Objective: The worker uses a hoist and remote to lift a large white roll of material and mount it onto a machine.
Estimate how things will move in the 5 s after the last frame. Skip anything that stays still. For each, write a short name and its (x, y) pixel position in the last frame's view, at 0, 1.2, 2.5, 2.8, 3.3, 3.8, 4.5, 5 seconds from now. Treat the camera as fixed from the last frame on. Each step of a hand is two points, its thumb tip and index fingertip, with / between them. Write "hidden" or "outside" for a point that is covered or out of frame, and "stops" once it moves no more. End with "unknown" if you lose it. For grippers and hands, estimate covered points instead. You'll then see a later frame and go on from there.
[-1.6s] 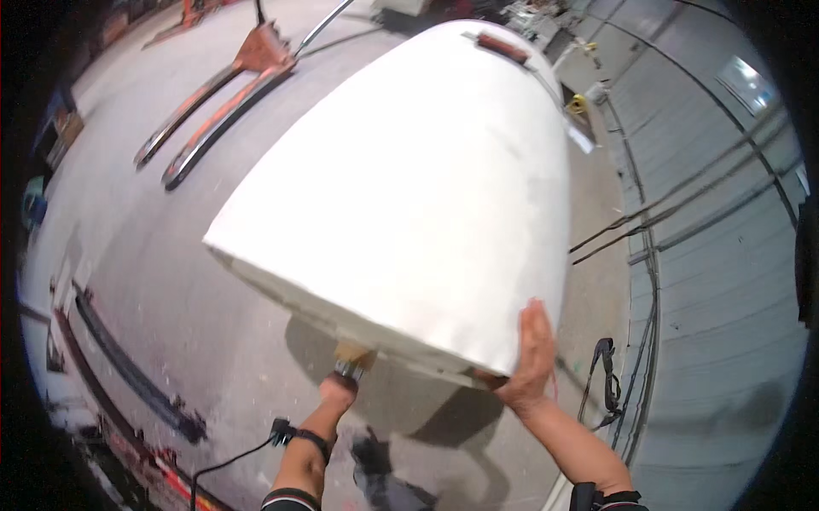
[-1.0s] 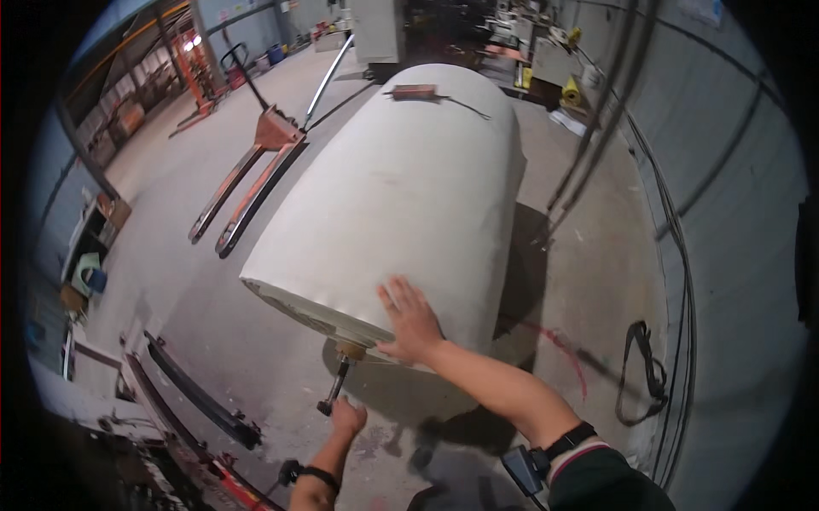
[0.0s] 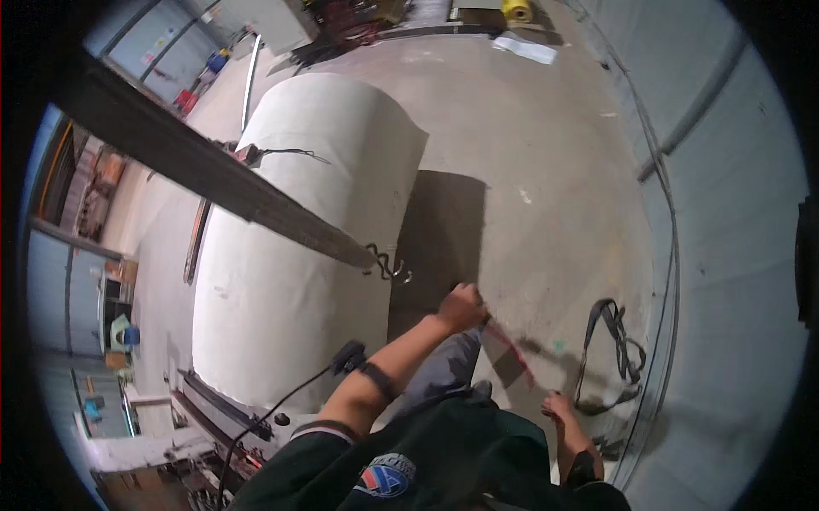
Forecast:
red hoist remote control: (247, 156) (224, 191) (244, 145) stops
steel roll shaft: (278, 406) (278, 406) (341, 151) (344, 144) (343, 145) (343, 147) (343, 140) (344, 138)
left hand: (485, 305)/(476, 291) (233, 194)/(215, 228) (258, 150)/(250, 165) stops
right hand: (552, 391)/(548, 394) (506, 131)/(507, 135) (346, 141)/(346, 143) (351, 134)/(351, 131) (350, 136)/(351, 135) (347, 139)/(347, 140) (349, 133)/(353, 129) (342, 132)/(343, 131)

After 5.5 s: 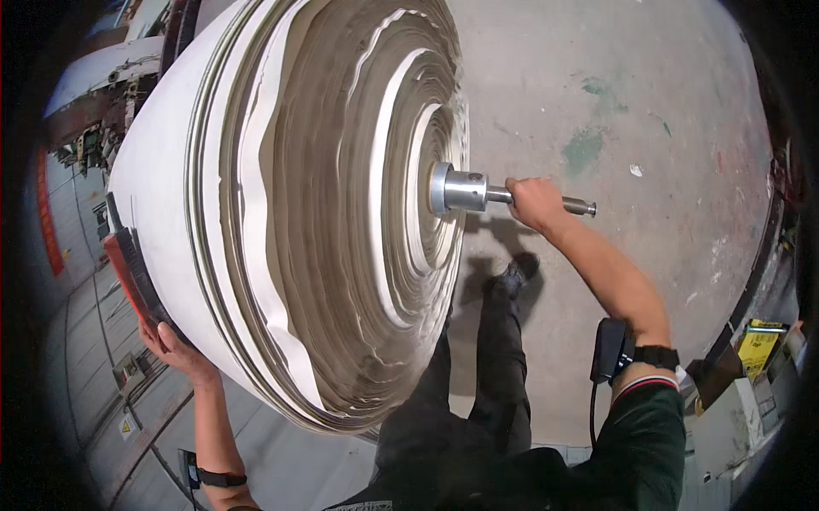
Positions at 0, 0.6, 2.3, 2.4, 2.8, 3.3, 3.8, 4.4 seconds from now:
red hoist remote control: (132, 281) (132, 280) (142, 267) (141, 264) (149, 266) (254, 453) (275, 464) (268, 457)
steel roll shaft: (494, 194) (510, 195) (484, 188) (485, 186) (484, 256) stops
left hand: (159, 327)/(146, 310) (157, 325)/(147, 310) (165, 314)/(151, 304) (165, 311)/(150, 301) (181, 296)/(158, 289) (288, 467)/(242, 445) (285, 471)/(244, 459) (162, 396)/(154, 384)
right hand: (519, 207)/(518, 205) (528, 210)/(539, 202) (503, 199)/(510, 191) (503, 198)/(510, 188) (530, 269)/(558, 237) (265, 467)/(261, 429) (281, 477)/(276, 461) (272, 471)/(268, 455)

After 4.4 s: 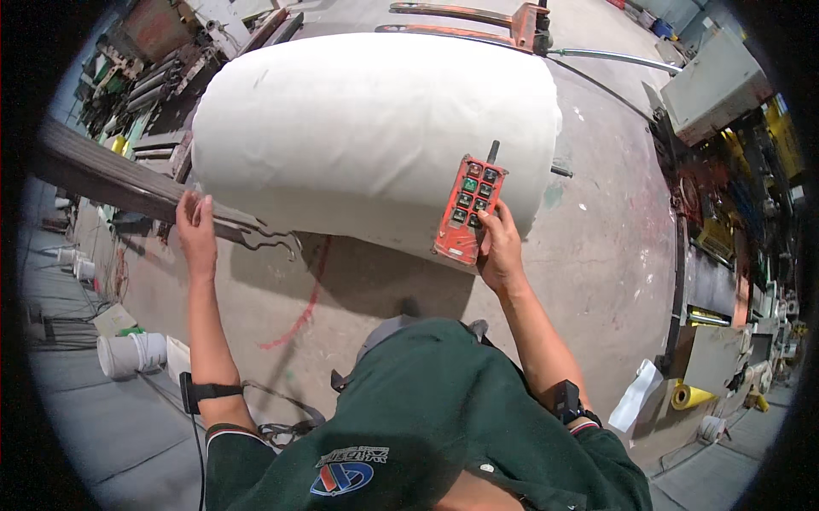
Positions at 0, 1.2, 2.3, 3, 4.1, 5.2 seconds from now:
red hoist remote control: (470, 211) (471, 211) (469, 212) (476, 235) (478, 217) (488, 234)
grey lifting strap with hook: (134, 179) (196, 99) outside outside outside outside
grey lifting strap with hook: (128, 194) (185, 120) outside (417, 4) (419, 4) outside
left hand: (201, 200)/(182, 196) (231, 140)/(231, 127) (390, 37)/(394, 40) outside outside (377, 56)/(383, 66)
right hand: (485, 211)/(482, 196) (466, 214)/(482, 200) (487, 208)/(483, 205) (502, 231)/(490, 230) (501, 212)/(490, 215) (511, 229)/(500, 232)

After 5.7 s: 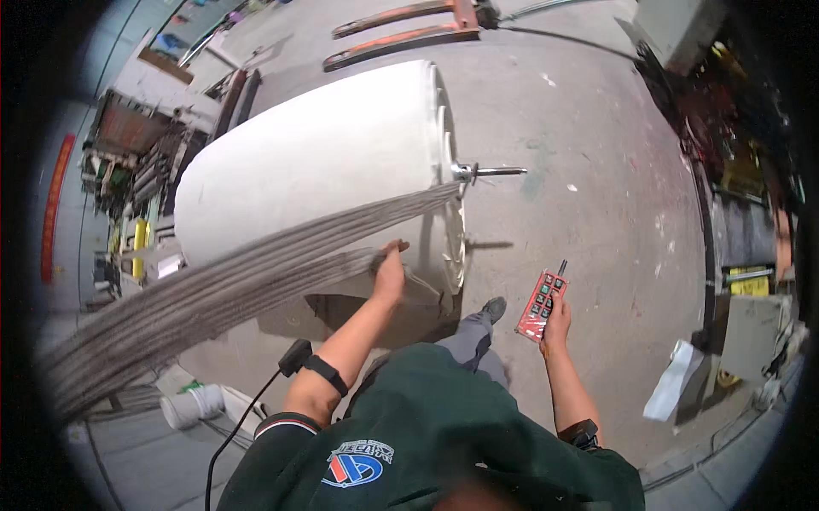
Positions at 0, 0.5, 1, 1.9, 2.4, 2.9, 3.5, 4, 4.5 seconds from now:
red hoist remote control: (541, 307) (428, 342) (323, 333) (323, 359) (335, 341) (353, 389) (315, 402) (308, 423) (342, 449)
grey lifting strap with hook: (275, 291) (160, 390) (138, 446) (203, 468) (268, 420) (287, 371) (219, 346) (227, 336) (164, 315)
left hand: (390, 245)/(399, 247) (301, 339)/(313, 346) (221, 360)/(223, 351) (254, 344)/(262, 335) (317, 301)/(323, 303) (329, 289)/(333, 291) (293, 293)/(298, 295) (270, 243)/(270, 247) (282, 257)/(290, 257)
right hand: (557, 294)/(548, 298) (436, 330)/(434, 330) (321, 325)/(323, 326) (315, 347)/(316, 343) (343, 347)/(341, 340) (361, 383)/(368, 371) (324, 406)/(328, 395) (318, 435)/(323, 424) (357, 462)/(355, 451)

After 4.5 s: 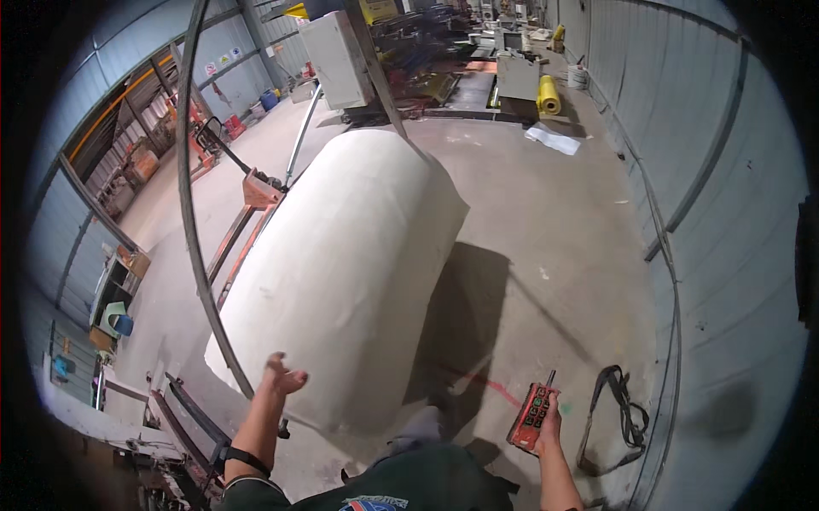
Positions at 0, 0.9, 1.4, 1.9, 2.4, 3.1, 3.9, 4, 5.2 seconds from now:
large white material roll: (343, 281) (343, 281) (343, 281) (343, 281) (343, 281) (343, 281) (371, 243) (372, 243) (418, 233)
red hoist remote control: (532, 416) (573, 229) (532, 149) (465, 125) (460, 117) (453, 124) (465, 115) (465, 115) (466, 109)
steel roll shaft: (283, 428) (283, 428) (283, 428) (283, 428) (283, 428) (283, 428) (283, 428) (283, 428) (410, 104)
grey lifting strap with hook: (375, 70) (375, 70) (348, 96) (347, 74) (302, 99) (328, 121) stops
left hand: (280, 350)/(291, 364) (392, 144)/(375, 150) (355, 137)/(343, 146) (351, 109)/(344, 121) (334, 142)/(331, 154) (418, 163)/(395, 165) (419, 146)/(394, 146) (419, 146)/(394, 146) (395, 107)/(366, 110)
right hand: (554, 395)/(538, 399) (587, 210)/(576, 222) (533, 135)/(528, 145) (465, 113)/(461, 122) (448, 104)/(444, 118) (456, 116)/(456, 130) (454, 107)/(456, 116) (454, 107)/(457, 116) (453, 100)/(455, 113)

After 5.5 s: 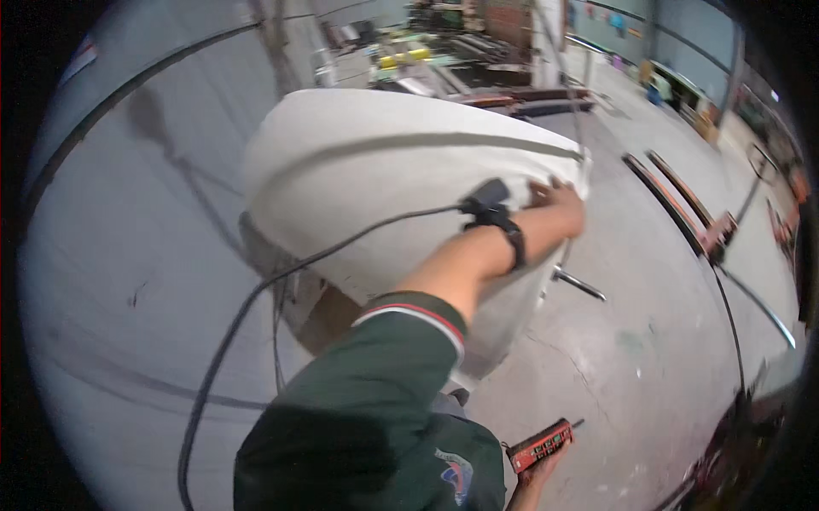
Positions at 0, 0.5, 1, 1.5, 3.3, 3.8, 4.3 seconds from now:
large white material roll: (409, 204) (463, 203) (565, 241) (592, 216) (531, 172) (500, 180) (468, 188)
red hoist remote control: (539, 445) (531, 447) (502, 447) (517, 426) (471, 316) (426, 317) (403, 318)
steel roll shaft: (580, 285) (599, 252) (641, 246) (672, 242) hidden hidden hidden
left hand: (568, 218)/(564, 184) (582, 235)/(586, 224) (633, 202)/(632, 196) (663, 193)/(675, 177) (527, 156)/(528, 117) unknown
right hand: (573, 442)/(557, 429) (559, 455)/(549, 444) (516, 465)/(513, 452) (531, 446)/(529, 435) (480, 332)/(485, 321) (430, 333)/(438, 325) (405, 333)/(414, 328)

